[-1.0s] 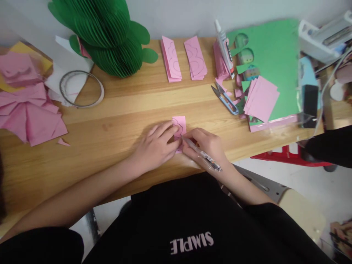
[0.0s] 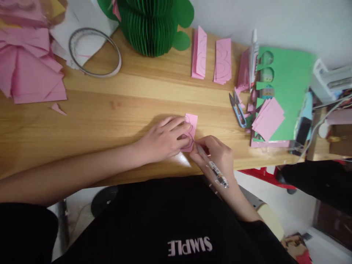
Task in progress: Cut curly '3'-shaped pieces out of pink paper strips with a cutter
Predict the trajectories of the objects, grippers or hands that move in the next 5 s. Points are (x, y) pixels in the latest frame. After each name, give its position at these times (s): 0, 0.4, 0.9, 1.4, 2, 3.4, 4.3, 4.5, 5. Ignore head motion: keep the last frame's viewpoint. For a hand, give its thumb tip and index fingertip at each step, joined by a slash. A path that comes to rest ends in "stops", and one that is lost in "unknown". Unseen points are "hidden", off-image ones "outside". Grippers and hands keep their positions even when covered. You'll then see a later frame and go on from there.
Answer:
clear pen: (211, 165) (212, 166) (212, 170) (212, 172) (213, 170) (208, 170) (206, 166) (215, 155) (211, 147)
left hand: (184, 143)/(182, 142) (184, 142)/(182, 142) (185, 143)/(183, 142) (186, 143)/(183, 142) (185, 143)/(183, 142) (182, 141)/(183, 142) (182, 142)/(190, 130) (181, 140)/(192, 127) (181, 141)/(195, 122)
right hand: (196, 145)/(196, 149) (198, 148)/(196, 151) (197, 152)/(195, 154) (195, 154)/(191, 156) (195, 154)/(190, 156) (188, 155)/(184, 157) (195, 148)/(192, 141) (196, 139)/(193, 135) (192, 135)/(190, 132)

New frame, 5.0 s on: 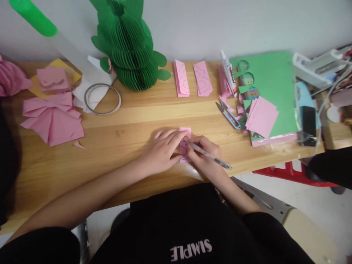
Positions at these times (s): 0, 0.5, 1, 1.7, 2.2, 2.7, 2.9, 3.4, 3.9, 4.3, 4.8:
clear pen: (208, 154) (207, 154) (208, 152) (210, 153) (208, 153) (204, 153) (204, 150) (204, 149) (217, 154) (213, 162) (208, 159)
left hand: (180, 152)/(189, 134) (181, 151)/(189, 135) (181, 152)/(187, 135) (181, 153)/(188, 134) (181, 153)/(189, 133) (180, 153)/(188, 128) (179, 152)/(187, 127) (178, 152)/(186, 128) (179, 153)/(185, 129) (180, 152)/(187, 129) (181, 153)/(183, 145)
right hand: (188, 146)/(187, 144) (185, 147)/(183, 145) (184, 147)/(182, 144) (188, 145)/(186, 143) (188, 144)/(185, 142) (186, 143)/(183, 140) (185, 141)/(182, 138) (185, 140)/(181, 138) (194, 145)/(192, 144) (189, 154)/(188, 153) (185, 152)/(182, 150)

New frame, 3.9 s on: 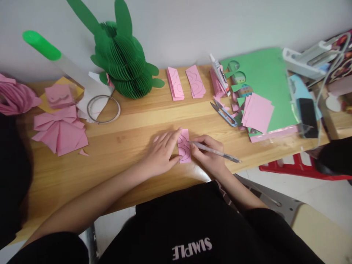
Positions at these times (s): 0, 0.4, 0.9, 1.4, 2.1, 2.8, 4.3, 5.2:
clear pen: (215, 152) (212, 161) (206, 157) (206, 158) (206, 158) (209, 158) (215, 163) (222, 152)
left hand: (179, 154)/(183, 130) (180, 153)/(184, 130) (180, 154)/(182, 146) (180, 153)/(184, 143) (181, 153)/(183, 145) (181, 154)/(183, 145) (180, 155)/(184, 142) (181, 154)/(182, 144)
right hand: (192, 145)/(190, 144) (188, 154)/(187, 153) (184, 152)/(181, 151) (184, 153)/(180, 151) (183, 153)/(181, 150) (186, 154)/(185, 152) (190, 159)/(189, 160) (204, 143)/(198, 139)

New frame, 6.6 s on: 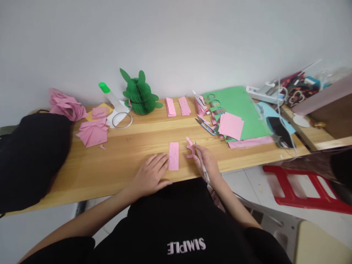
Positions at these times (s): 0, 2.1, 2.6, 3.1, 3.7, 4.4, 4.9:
clear pen: (202, 164) (204, 160) (225, 147) (231, 146) (176, 156) (176, 125) (183, 123)
plain pink paper sheet: (232, 126) (232, 126) (232, 126) (231, 125) (163, 125) (162, 120) (168, 130)
right hand: (193, 154)/(192, 146) (197, 150)/(196, 144) (219, 139)/(222, 133) (232, 138)/(230, 136) (166, 146)/(164, 145) (161, 121)/(161, 119) (163, 120)/(168, 122)

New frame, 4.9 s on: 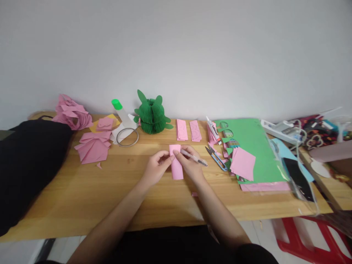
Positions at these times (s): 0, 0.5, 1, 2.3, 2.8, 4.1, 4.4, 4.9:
clear pen: (194, 157) (195, 162) (195, 161) (192, 166) (193, 163) (201, 161) (205, 151) (198, 150)
plain pink paper sheet: (176, 161) (173, 165) (173, 166) (171, 169) (172, 167) (176, 159) (171, 158) (173, 172)
left hand: (174, 156)/(173, 158) (171, 154)/(172, 155) (172, 155)/(172, 158) (169, 153)/(166, 157) (178, 157)/(176, 159) (174, 154)/(173, 158) (171, 154)/(169, 158) (173, 166)/(173, 170)
right hand: (173, 151)/(176, 152) (174, 153)/(175, 156) (175, 153)/(175, 155) (174, 155)/(173, 158) (177, 153)/(176, 157) (185, 147)/(185, 151) (185, 149)/(186, 154) (179, 163)/(181, 163)

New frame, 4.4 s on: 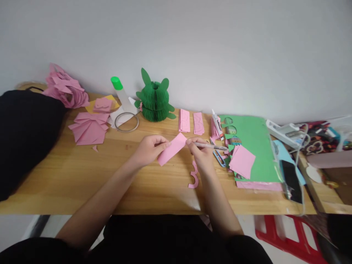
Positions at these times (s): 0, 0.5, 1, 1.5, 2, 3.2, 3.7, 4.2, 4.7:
clear pen: (209, 146) (201, 143) (192, 146) (213, 138) (199, 149) (209, 143) (226, 156) (217, 155) (196, 152)
plain pink paper sheet: (172, 149) (174, 163) (174, 169) (168, 167) (170, 170) (176, 166) (173, 148) (178, 159) (178, 148)
left hand: (173, 145)/(170, 148) (173, 157)/(173, 161) (171, 162)/(172, 167) (166, 161)/(166, 166) (177, 161)/(175, 164) (162, 166)/(160, 168) (173, 155)/(174, 170) (179, 158)/(177, 154) (176, 146)/(175, 147)
right hand: (187, 142)/(188, 146) (181, 155)/(182, 155) (180, 161)/(179, 163) (194, 153)/(193, 152) (183, 161)/(182, 162) (192, 159)/(192, 158) (198, 148)/(195, 151) (200, 143)/(196, 138) (179, 146)/(185, 141)

